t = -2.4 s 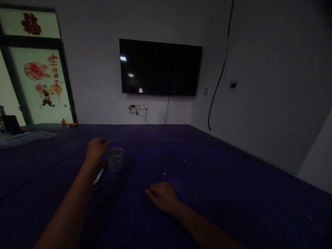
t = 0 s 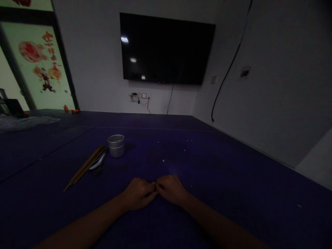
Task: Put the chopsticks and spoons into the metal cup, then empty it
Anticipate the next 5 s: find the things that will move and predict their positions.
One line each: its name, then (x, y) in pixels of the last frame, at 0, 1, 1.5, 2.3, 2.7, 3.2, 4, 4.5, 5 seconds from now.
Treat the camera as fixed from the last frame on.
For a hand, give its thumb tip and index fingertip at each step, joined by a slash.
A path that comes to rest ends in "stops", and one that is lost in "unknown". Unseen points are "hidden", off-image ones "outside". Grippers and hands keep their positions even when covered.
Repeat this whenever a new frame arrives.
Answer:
bundle of wooden chopsticks: (86, 167) (89, 161) (90, 162) (89, 161) (89, 160) (90, 159) (84, 155) (81, 137) (142, 154)
left hand: (157, 193)/(152, 195) (95, 158)/(90, 165) (92, 160)/(91, 165) (96, 157)/(89, 169) (94, 158)/(89, 169) (95, 159)/(90, 168) (87, 160)/(85, 159) (86, 147)/(83, 139) (145, 163)/(145, 152)
right hand: (155, 185)/(159, 190) (154, 180)/(159, 187) (154, 181)/(159, 188) (154, 181)/(159, 188) (153, 182)/(159, 189) (154, 182)/(159, 189) (153, 183)/(159, 190) (153, 183)/(158, 190) (153, 167)/(150, 154)

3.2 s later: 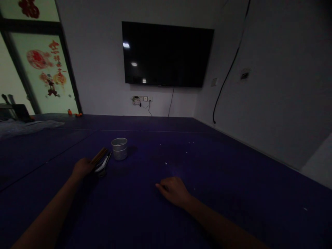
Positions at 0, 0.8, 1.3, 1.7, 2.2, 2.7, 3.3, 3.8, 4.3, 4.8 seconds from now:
bundle of wooden chopsticks: (93, 162) (88, 158) (86, 141) (145, 157) (146, 158) (143, 176) (146, 177) (146, 179) (145, 180) (144, 181)
left hand: (98, 162)/(94, 171) (91, 164)/(88, 162) (90, 151)/(87, 142) (148, 165)/(148, 155) (150, 169)/(149, 161) (151, 174)/(149, 173) (151, 171)/(153, 176) (146, 172)/(148, 172) (140, 174)/(139, 169) (141, 177)/(140, 175)
right hand: (157, 185)/(163, 192) (156, 186)/(162, 193) (156, 186)/(161, 193) (156, 170)/(153, 157) (147, 180)/(147, 162) (150, 181)/(146, 171) (149, 183)/(142, 177) (149, 184)/(143, 177) (149, 184)/(145, 173) (149, 184)/(144, 177)

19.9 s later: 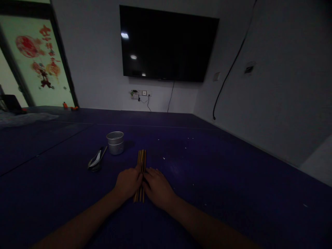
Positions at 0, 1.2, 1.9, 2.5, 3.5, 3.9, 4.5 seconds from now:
left hand: (140, 173)/(141, 167) (140, 173)/(141, 166) (141, 173)/(142, 166) (140, 173)/(141, 167) (142, 172)/(142, 168) (137, 162)/(135, 153) (119, 147)/(113, 139)
right hand: (143, 182)/(140, 177) (142, 182)/(140, 177) (143, 182)/(139, 176) (144, 181)/(139, 174) (144, 182)/(141, 171) stops

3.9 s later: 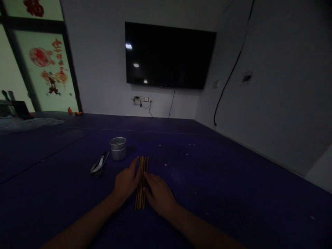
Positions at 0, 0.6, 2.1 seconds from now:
metal cup: (118, 149) (119, 148) (184, 157)
left hand: (139, 168)/(137, 159) (121, 153)/(115, 145) (115, 158)/(108, 153)
right hand: (145, 188)/(143, 173) (144, 189)/(143, 174) (176, 162)/(188, 154)

